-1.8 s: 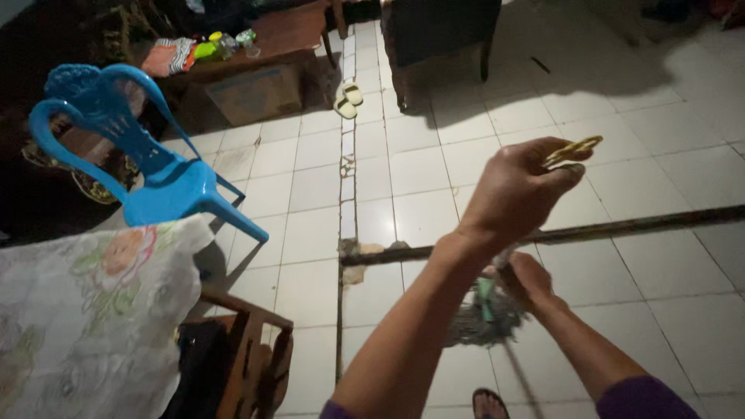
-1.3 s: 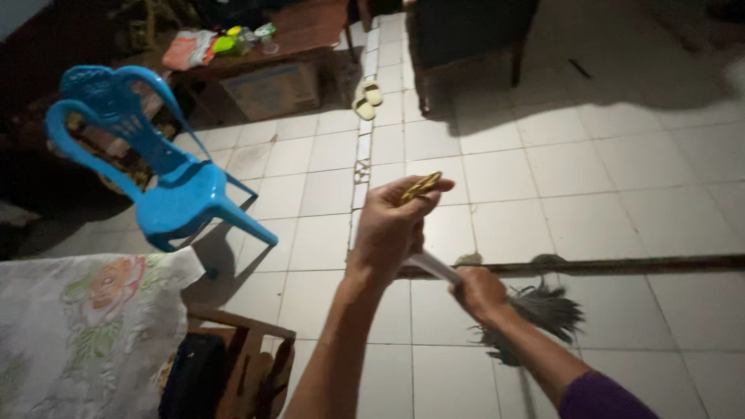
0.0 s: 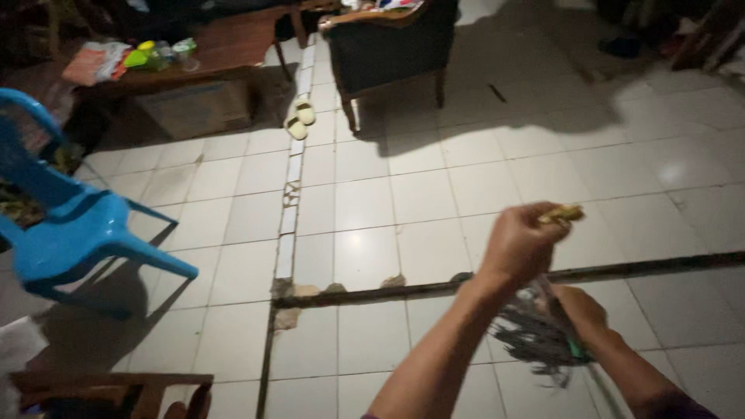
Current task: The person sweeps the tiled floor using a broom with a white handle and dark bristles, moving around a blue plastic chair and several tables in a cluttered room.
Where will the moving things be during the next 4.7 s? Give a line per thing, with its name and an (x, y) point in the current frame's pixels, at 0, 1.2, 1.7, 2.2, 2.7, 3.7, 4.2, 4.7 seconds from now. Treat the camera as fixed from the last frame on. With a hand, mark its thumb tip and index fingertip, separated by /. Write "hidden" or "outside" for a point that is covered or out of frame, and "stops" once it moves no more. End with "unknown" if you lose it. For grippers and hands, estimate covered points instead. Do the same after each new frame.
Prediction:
white-handled mop with gray strands: (555, 307) (228, 389) (133, 317) (253, 215) (354, 148) (228, 126) (229, 109) (365, 87)
left hand: (564, 223)/(574, 214) (203, 286)/(229, 275) outside (232, 91)/(241, 99) (326, 30)/(335, 19) (160, 26)/(173, 24) (191, 14)/(199, 8) (341, 17)/(349, 9)
right hand: (538, 299)/(545, 301) (250, 380)/(257, 384) (186, 298)/(203, 304) (263, 225)/(277, 225) (363, 176)/(369, 185) (253, 157)/(253, 152) (254, 139)/(254, 142) (379, 118)/(382, 117)

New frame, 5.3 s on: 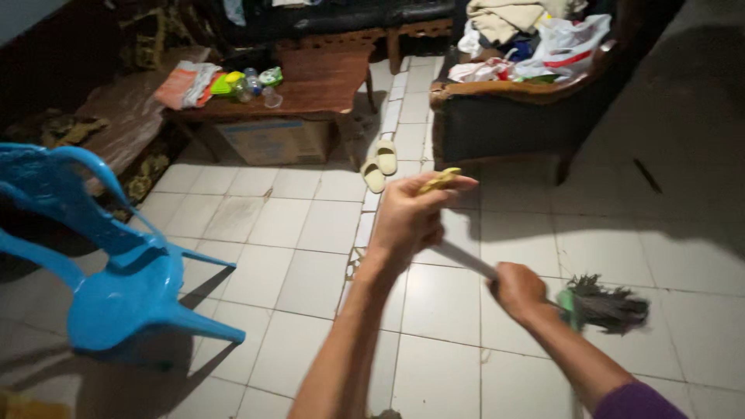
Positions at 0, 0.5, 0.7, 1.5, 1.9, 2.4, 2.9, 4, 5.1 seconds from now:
white-handled mop with gray strands: (490, 274) (311, 301) (341, 304) (515, 360) outside outside outside outside (282, 289)
left hand: (450, 193)/(466, 186) (268, 214)/(284, 205) (319, 221)/(333, 208) (482, 281)/(505, 270) (175, 412)/(204, 391) outside outside outside (234, 183)/(249, 168)
right hand: (488, 282)/(495, 283) (318, 300)/(325, 300) (345, 303)/(348, 303) (507, 346)/(511, 353) (336, 386)/(342, 384) (313, 415)/(321, 410) outside outside (300, 272)/(306, 265)

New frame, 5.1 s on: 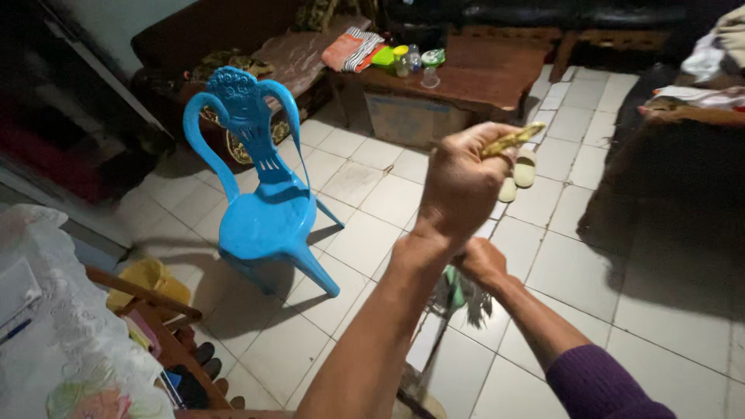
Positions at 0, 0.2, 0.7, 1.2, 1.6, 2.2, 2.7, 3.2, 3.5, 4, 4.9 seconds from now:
white-handled mop with gray strands: (454, 270) (482, 233) (445, 207) (326, 293) (298, 344) (372, 254) (379, 187) (347, 147) (342, 144) (351, 120) (398, 113)
left hand: (511, 151)/(525, 140) (509, 163)/(518, 151) (437, 140)/(445, 129) (329, 145)/(332, 154) (295, 203)/(304, 201) (380, 130)/(388, 120) (376, 91)/(386, 79) (328, 42)/(338, 38) (325, 41)/(335, 39) (339, 23)/(347, 21) (385, 37)/(394, 35)
right hand: (447, 257)/(451, 253) (462, 230)/(465, 226) (438, 227)/(438, 218) (330, 313)/(333, 312) (268, 345)/(271, 334) (360, 246)/(366, 238) (380, 207)/(388, 207) (361, 179)/(368, 181) (359, 172)/(369, 178) (369, 154)/(375, 157) (415, 141)/(422, 141)

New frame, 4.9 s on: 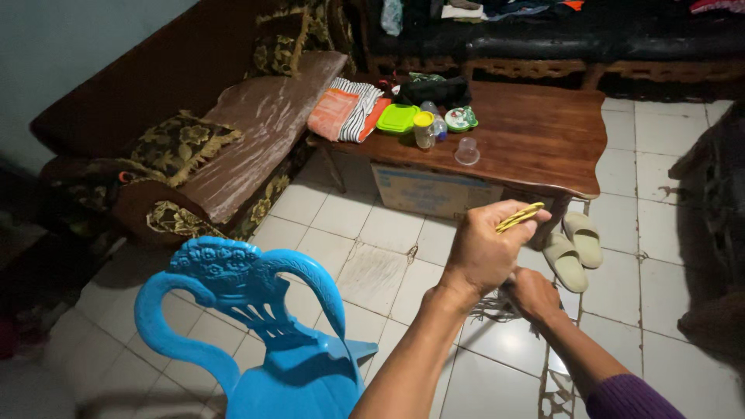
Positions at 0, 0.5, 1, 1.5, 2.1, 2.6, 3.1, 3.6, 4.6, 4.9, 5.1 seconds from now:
white-handled mop with gray strands: (505, 284) (420, 288) (415, 310) (473, 346) outside outside outside outside outside outside outside
left hand: (529, 225)/(543, 219) (419, 231)/(430, 224) (428, 200)/(442, 187) (479, 217)/(490, 214) (438, 368)/(444, 360) (529, 412)/(539, 388) outside outside outside outside unknown
right hand: (501, 283)/(507, 278) (394, 272)/(396, 270) (419, 321)/(422, 317) (468, 349)/(482, 348) (375, 404)/(375, 382) outside outside outside outside outside outside

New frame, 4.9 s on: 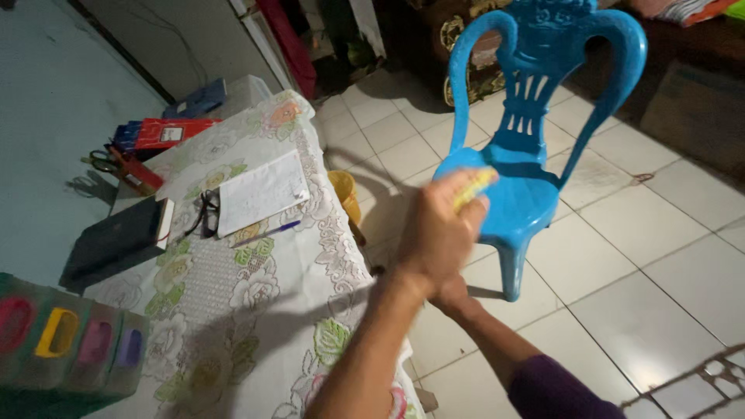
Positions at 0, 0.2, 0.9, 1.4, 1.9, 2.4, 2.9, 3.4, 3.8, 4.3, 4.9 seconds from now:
white-handled mop with gray strands: (424, 279) (461, 285) (630, 330) outside outside outside outside outside outside hidden hidden
left hand: (487, 195)/(497, 171) (515, 145)/(532, 133) (744, 214)/outside outside unknown
right hand: (474, 270)/(486, 267) (447, 295)/(463, 298) (599, 326)/(611, 324) (545, 365)/(550, 361) outside outside outside outside outside unknown

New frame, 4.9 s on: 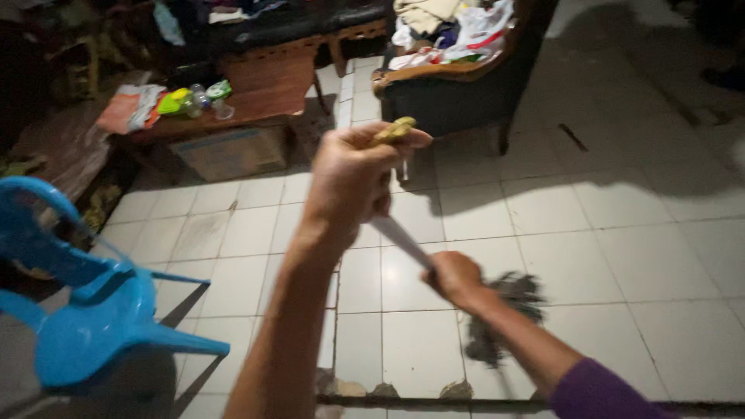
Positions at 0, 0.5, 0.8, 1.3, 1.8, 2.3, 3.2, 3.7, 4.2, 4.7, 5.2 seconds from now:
white-handled mop with gray strands: (428, 264) (362, 294) (490, 278) (440, 285) (197, 300) (152, 303) (266, 251) (114, 296) (233, 248) (313, 262) (316, 268)
left hand: (402, 150)/(420, 147) (355, 163)/(370, 146) (527, 119)/(538, 109) (401, 162)/(417, 160) (77, 196)/(98, 195) (66, 211)/(84, 206) (174, 202)/(186, 193) (8, 240)/(22, 223) (144, 208)/(157, 192) (226, 194)/(243, 185) (295, 119)/(321, 112)
right hand: (426, 278)/(431, 280) (361, 298)/(370, 306) (478, 283)/(494, 296) (443, 287)/(454, 296) (239, 303)/(252, 299) (196, 303)/(208, 302) (305, 254)/(315, 252) (169, 297)/(177, 295) (276, 248)/(284, 248) (346, 263)/(355, 266) (343, 281)/(351, 287)

